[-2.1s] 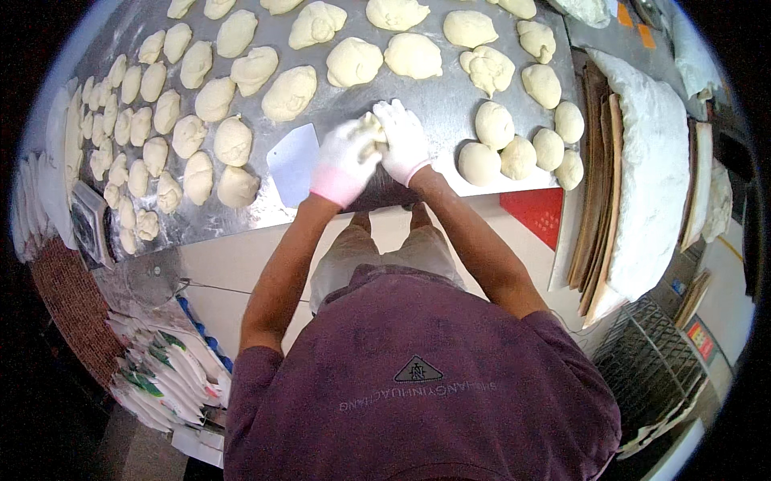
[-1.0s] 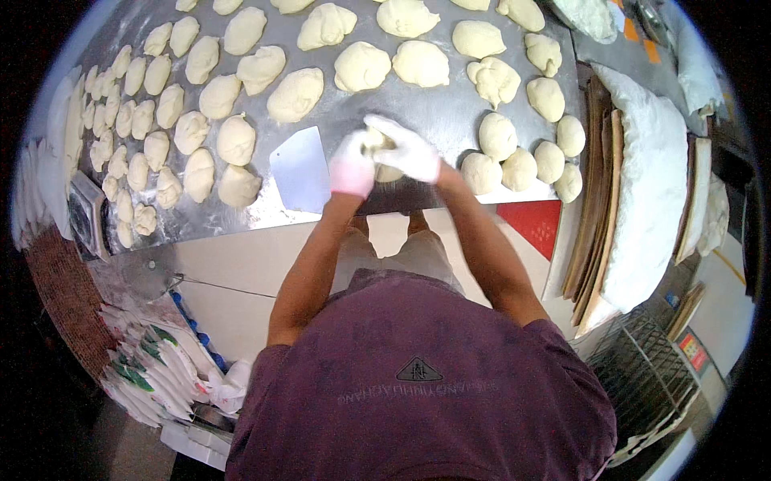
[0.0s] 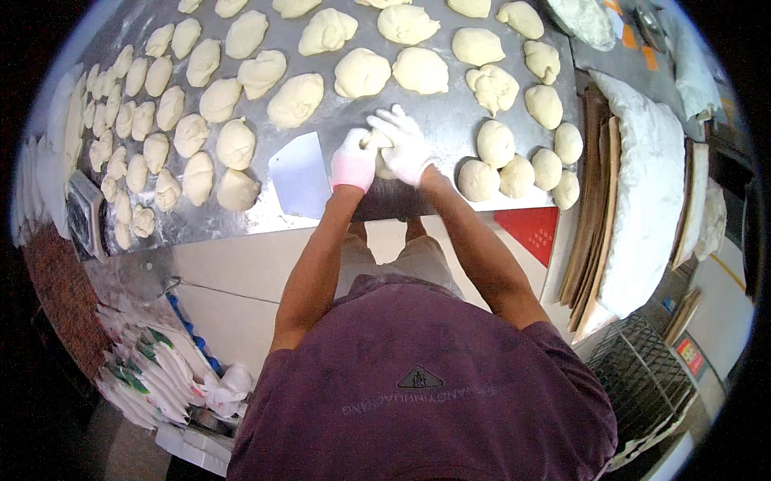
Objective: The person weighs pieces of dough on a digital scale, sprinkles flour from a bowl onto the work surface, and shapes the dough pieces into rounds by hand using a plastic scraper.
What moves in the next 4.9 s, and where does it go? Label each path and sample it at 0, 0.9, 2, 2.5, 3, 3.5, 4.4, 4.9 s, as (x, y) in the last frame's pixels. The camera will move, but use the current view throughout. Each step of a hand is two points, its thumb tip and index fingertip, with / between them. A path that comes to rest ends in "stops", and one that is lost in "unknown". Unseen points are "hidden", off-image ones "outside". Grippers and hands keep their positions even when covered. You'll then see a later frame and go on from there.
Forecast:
plastic dough scraper: (298, 174) (298, 174) (327, 169) (353, 153) (326, 173) (256, 221) (233, 206) (239, 209)
dough piece: (382, 152) (406, 165) (401, 157) (398, 163) (409, 178) (449, 138) stops
dough piece: (237, 190) (237, 190) (237, 190) (237, 190) (237, 190) (237, 190) (364, 147) (331, 182)
left hand: (356, 147)/(356, 137) (381, 163)/(378, 152) (305, 181)/(287, 178) (325, 165)/(324, 156) (304, 169)/(307, 160) (232, 229)/(233, 222) (218, 201)/(208, 208) (311, 171)/(297, 150)
right hand: (372, 147)/(364, 119) (388, 164)/(380, 138) (329, 212)/(324, 181) (406, 164)/(416, 141) (389, 175)/(402, 144) (418, 136)/(421, 116) (370, 145)/(361, 140) (320, 190)/(318, 164)

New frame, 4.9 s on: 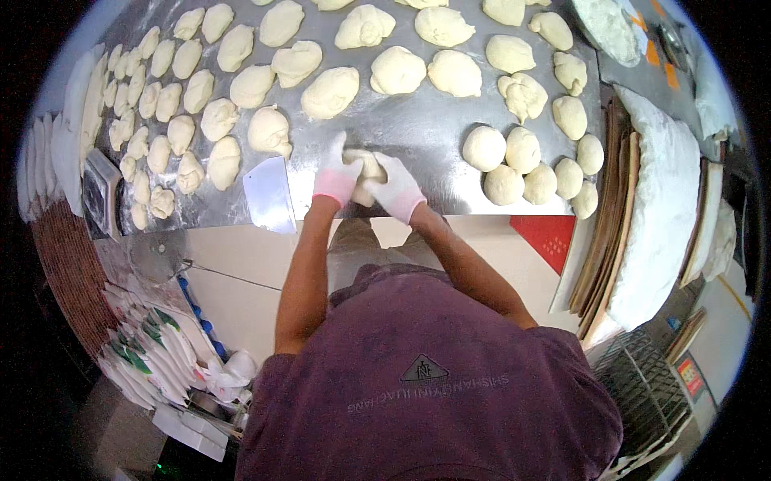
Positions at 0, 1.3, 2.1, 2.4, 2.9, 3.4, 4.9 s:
plastic dough scraper: (269, 195) (269, 195) (269, 195) (269, 195) (269, 195) (269, 195) (389, 142)
dough piece: (363, 176) (360, 174) (358, 158) (373, 160) (396, 171) (403, 172) (404, 164)
left hand: (343, 163)/(330, 141) (340, 168)/(340, 153) (348, 155)/(345, 148) (353, 159)/(353, 145) (371, 172)/(374, 162) (387, 169)/(387, 162) (363, 160)/(361, 155)
right hand: (351, 183)/(351, 157) (344, 163)/(338, 136) (350, 162)/(343, 131) (359, 163)/(355, 130) (377, 173)/(369, 143) (383, 175)/(382, 144) (387, 170)/(392, 144)

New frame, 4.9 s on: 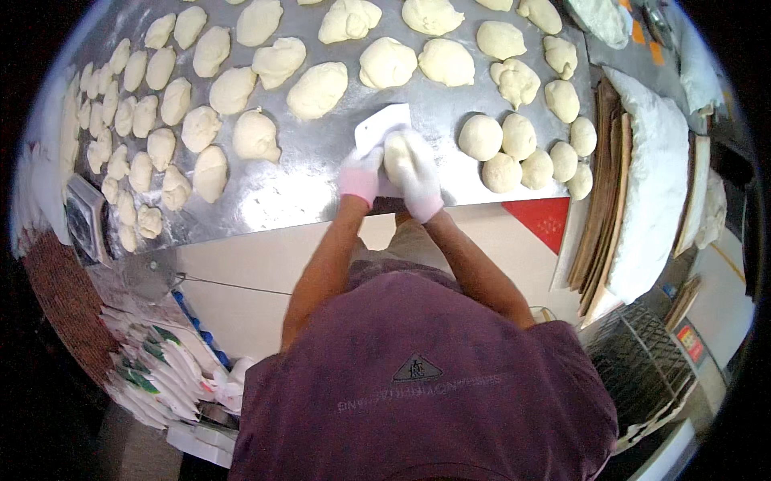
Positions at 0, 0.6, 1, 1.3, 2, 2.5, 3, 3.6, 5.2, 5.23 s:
plastic dough scraper: (381, 135) (298, 172) (263, 146) (272, 178) (265, 175) stops
dough piece: (399, 158) (451, 168) stops
dough piece: (255, 136) (255, 136) (272, 120) (338, 155) (324, 187) (330, 185) (334, 184) (342, 181) (340, 153) (346, 158)
left hand: (354, 155)/(351, 151) (274, 185)/(277, 181) (238, 167)/(237, 163) (253, 183)/(258, 180) (311, 178)/(303, 151) (313, 171)/(307, 154) (319, 184)/(313, 168) (324, 184)/(318, 167) (317, 153)/(315, 141) (318, 162)/(319, 147)
right hand: (381, 164)/(384, 137) (416, 164)/(414, 140) (300, 155)/(309, 112) (325, 148)/(331, 121) (326, 179)/(310, 158) (322, 177)/(317, 159) (330, 188)/(319, 160) (331, 183)/(321, 155) (325, 150)/(313, 126) (330, 153)/(317, 130)

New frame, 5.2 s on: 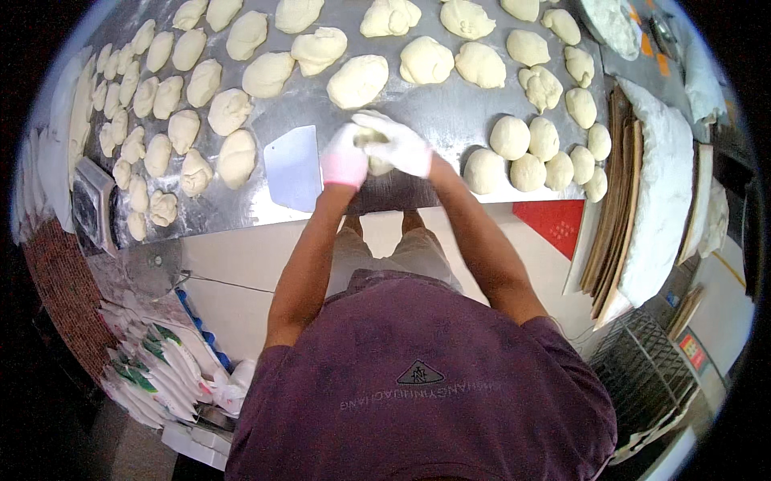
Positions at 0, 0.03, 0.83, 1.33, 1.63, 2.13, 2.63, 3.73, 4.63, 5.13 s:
plastic dough scraper: (293, 168) (293, 168) (293, 168) (293, 168) (293, 161) (316, 163) (358, 150) (223, 211) (254, 179) (239, 186)
dough piece: (375, 147) (381, 152) (383, 152) (389, 156) (400, 150) (394, 158) (403, 160) (466, 115) stops
dough piece: (236, 158) (236, 158) (236, 158) (236, 158) (236, 158) (236, 158) (236, 158) (236, 158) (325, 120) (322, 135)
left hand: (351, 146)/(348, 134) (353, 155)/(354, 141) (358, 155)/(356, 144) (361, 153)/(363, 142) (304, 164)/(289, 151) (295, 176)/(272, 171) (335, 166)/(330, 153) (196, 217)/(199, 213) (231, 184)/(227, 185) (305, 139)/(293, 120)
right hand: (359, 144)/(349, 120) (364, 147)/(352, 123) (366, 155)/(359, 128) (374, 153)/(362, 134) (378, 152)/(369, 143) (323, 206)/(312, 181) (405, 157)/(409, 136) (440, 114)/(448, 92) (323, 114)/(318, 100) (317, 160)/(337, 123)

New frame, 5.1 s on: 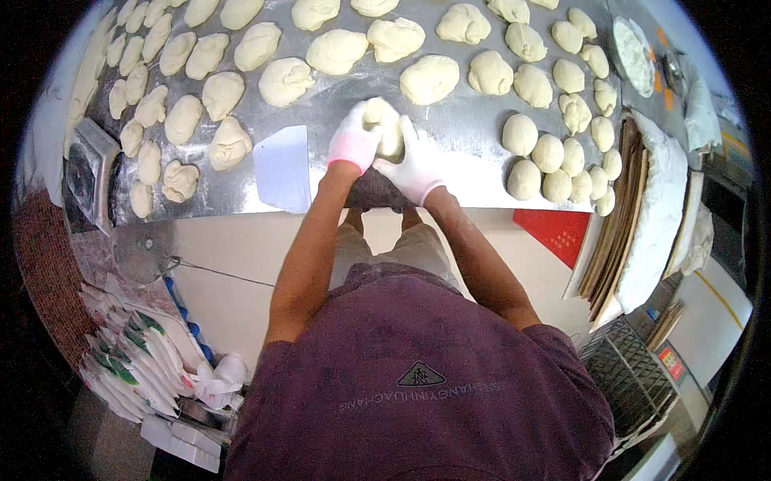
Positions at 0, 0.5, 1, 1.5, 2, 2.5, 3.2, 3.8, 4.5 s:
dough piece: (383, 129) (399, 178) (399, 175) (398, 169) (403, 163) (415, 167) (424, 170) (429, 167) (441, 180)
left hand: (361, 130)/(347, 108) (375, 172)/(368, 161) (374, 176)/(369, 156) (370, 174)/(369, 149) (382, 160)/(380, 148) (385, 163)/(385, 150) (397, 167)/(393, 156) (410, 159)/(404, 146) (424, 169)/(418, 162)
right hand: (370, 153)/(393, 120) (388, 179)/(391, 149) (395, 182)/(388, 152) (385, 164)/(380, 135) (385, 162)/(383, 132) (394, 169)/(388, 141) (405, 168)/(401, 141) (413, 161)/(411, 137) (427, 179)/(422, 156)

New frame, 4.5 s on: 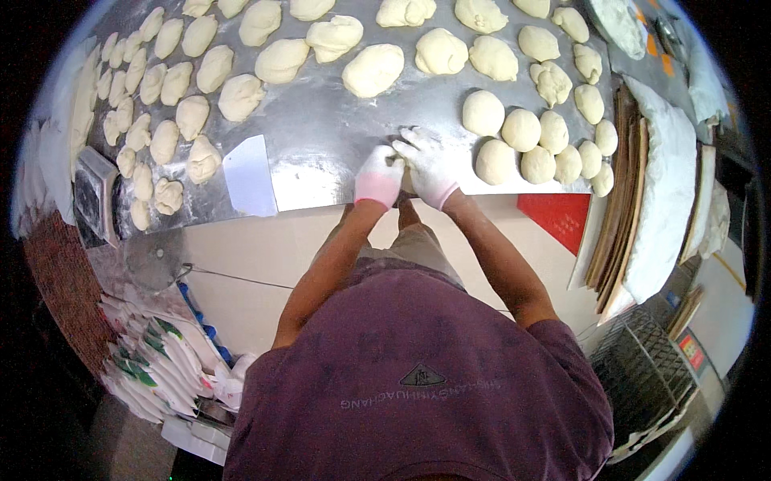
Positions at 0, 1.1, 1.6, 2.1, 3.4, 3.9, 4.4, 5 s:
plastic dough scraper: (249, 177) (283, 166) (357, 140) (398, 153) (207, 167) stops
dough piece: (404, 168) (389, 145) (382, 141) (437, 137) (449, 140) stops
dough piece: (202, 160) (202, 160) (202, 160) (202, 160) (297, 123) (296, 155) (297, 155) (302, 145)
left hand: (382, 159)/(378, 153) (273, 175)/(236, 174) (339, 163)/(338, 157) (357, 164)/(362, 158) (245, 148)/(233, 127) (275, 154)/(274, 145) (283, 156)/(284, 142) (288, 146)/(285, 137)
right hand: (388, 169)/(378, 146) (289, 210)/(283, 180) (367, 154)/(380, 123) (408, 131)/(411, 116) (299, 143)/(311, 117) (299, 161)/(294, 132) (280, 167)/(280, 131) (296, 151)/(296, 122)

